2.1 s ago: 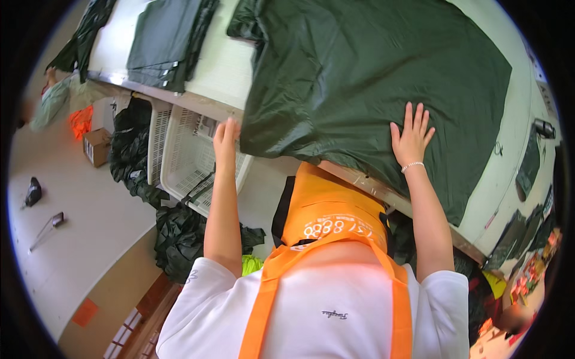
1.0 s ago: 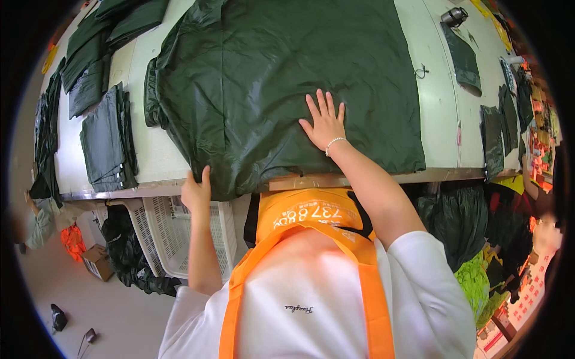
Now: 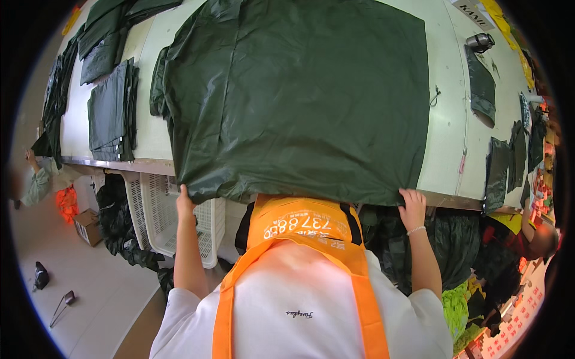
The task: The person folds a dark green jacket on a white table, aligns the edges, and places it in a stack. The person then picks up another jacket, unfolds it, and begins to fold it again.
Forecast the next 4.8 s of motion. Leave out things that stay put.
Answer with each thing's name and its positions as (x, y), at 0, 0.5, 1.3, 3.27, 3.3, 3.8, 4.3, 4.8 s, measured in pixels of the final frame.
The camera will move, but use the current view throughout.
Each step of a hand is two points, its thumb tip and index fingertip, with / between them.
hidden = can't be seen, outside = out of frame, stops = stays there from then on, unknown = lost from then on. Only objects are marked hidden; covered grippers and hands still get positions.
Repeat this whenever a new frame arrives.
dark green jacket: (301, 99) (301, 56) (306, 59) (318, 80) (322, 79) (326, 73) (312, 71) (311, 64)
left hand: (179, 183)/(191, 189) (116, 57)/(143, 54) (177, 113)/(176, 110) (266, 99)/(265, 73) (290, 97)/(288, 70) (263, 104)/(260, 74) (239, 17)/(218, 4) (224, 1)/(215, 1)
right hand: (402, 207)/(402, 193) (454, 87)/(464, 83) (435, 141)/(433, 139) (435, 131)/(428, 146) (433, 130)/(425, 147) (418, 123)/(424, 103) (404, 41)/(400, 25) (409, 40)/(407, 33)

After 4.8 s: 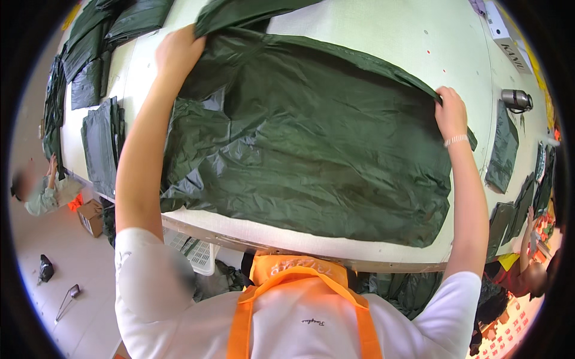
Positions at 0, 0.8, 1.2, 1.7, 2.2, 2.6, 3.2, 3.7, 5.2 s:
dark green jacket: (310, 139) (290, 200) (236, 189) (251, 197) (243, 250) (308, 204) (319, 199) (340, 202) (272, 190)
left hand: (203, 37)/(192, 34) (237, 224)/(225, 202) (242, 228)/(236, 208) (225, 235)/(225, 226) (191, 155)/(189, 148) (161, 158)/(159, 139) (203, 174)/(180, 161) (310, 179)/(311, 143) (310, 172)/(313, 174)
right hand: (440, 101)/(439, 93) (402, 236)/(407, 229) (154, 106)/(150, 99) (539, 238)/(538, 211) unknown

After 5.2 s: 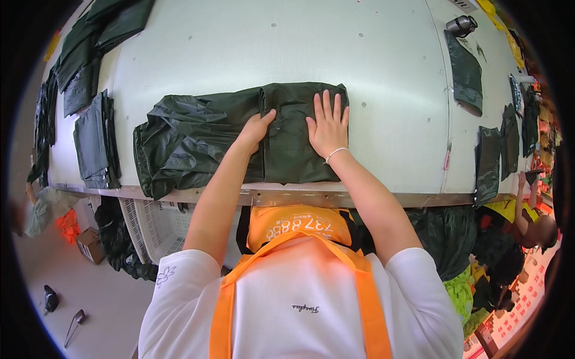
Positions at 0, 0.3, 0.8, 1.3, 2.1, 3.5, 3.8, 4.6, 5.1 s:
dark green jacket: (243, 136) (243, 139) (248, 140) (246, 141) (244, 138) (224, 138) (234, 138) (235, 136) (280, 136)
left hand: (273, 113)/(279, 120) (273, 113)/(276, 120) (272, 115)/(274, 122) (274, 116)/(276, 123) (274, 112)/(277, 117) (174, 122)/(163, 123) (182, 126)/(177, 105) (254, 145)/(252, 110) (255, 144)/(251, 110)
right hand: (308, 120)/(317, 99) (340, 93)/(341, 89) (350, 94)/(351, 93) (357, 88)/(358, 93) (367, 210)/(369, 210) (268, 146)/(270, 121) (264, 145)/(266, 120) (295, 123)/(307, 104) unknown

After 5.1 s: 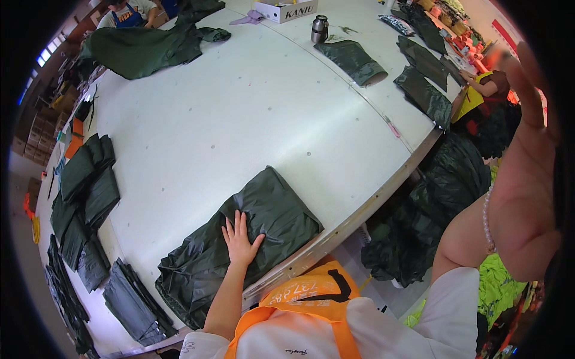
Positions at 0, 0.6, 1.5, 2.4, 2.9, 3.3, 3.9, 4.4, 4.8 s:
dark green jacket: (238, 247) (238, 247) (238, 247) (238, 247) (238, 247) (238, 247) (230, 260) (247, 278) (247, 278)
folded dark green trousers: (102, 197) (102, 197) (102, 197) (102, 197) (102, 197) (102, 197) (102, 197) (102, 197) (111, 220)

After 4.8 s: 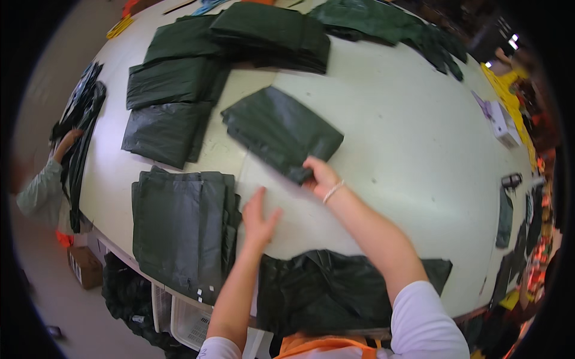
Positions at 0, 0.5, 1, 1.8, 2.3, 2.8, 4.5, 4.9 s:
dark green jacket: (332, 292) (332, 292) (332, 292) (327, 276) (329, 274) (325, 276) (385, 282) (382, 281)
folded dark green trousers: (282, 133) (431, 296) (438, 314) (418, 312) (417, 315) (423, 318) hidden hidden
left hand: (280, 210)/(262, 190) (340, 310)/(338, 286) (358, 333)/(352, 327) (340, 286)/(330, 286) (305, 247)/(314, 256) (283, 323)/(261, 328) (381, 317)/(383, 299) (377, 330)/(361, 308)
right hand: (303, 162)/(300, 160) (437, 307)/(438, 286) (426, 301)/(440, 285) (395, 314)/(398, 298) (397, 312)/(399, 297) (396, 314)/(400, 299) (428, 312)/(441, 294) (416, 307)/(427, 295)

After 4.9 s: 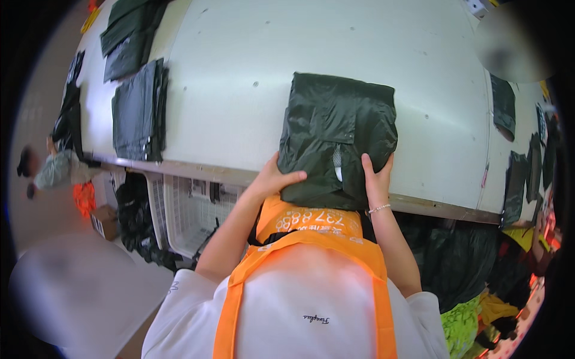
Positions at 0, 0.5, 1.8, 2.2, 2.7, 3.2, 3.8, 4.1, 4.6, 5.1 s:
dark green jacket: (338, 139) (314, 137) (288, 76) (375, 161) (300, 147) (309, 122) (307, 165) (305, 140) (302, 131) (286, 126)
dark green pouch: (137, 111) (137, 111) (198, 94) (256, 97) (248, 85) (264, 59) (239, 86) (314, 71) (305, 66) (295, 73)
left hand: (303, 175)/(290, 152) (284, 177)/(269, 163) (246, 130)/(239, 109) (280, 122)/(277, 117) (245, 113)/(248, 115) (256, 116)/(253, 121) (310, 116)/(305, 113) (261, 143)/(262, 109) (294, 146)/(291, 125) (282, 130)/(293, 123)
right hand: (365, 154)/(390, 149) (335, 156)/(378, 136) (295, 101)/(300, 64) (368, 198)/(390, 160) (293, 177)/(285, 141) (298, 130)/(311, 108) (282, 141)/(288, 125) (311, 109)/(324, 91) (308, 92)/(322, 84) (307, 117)/(321, 110)

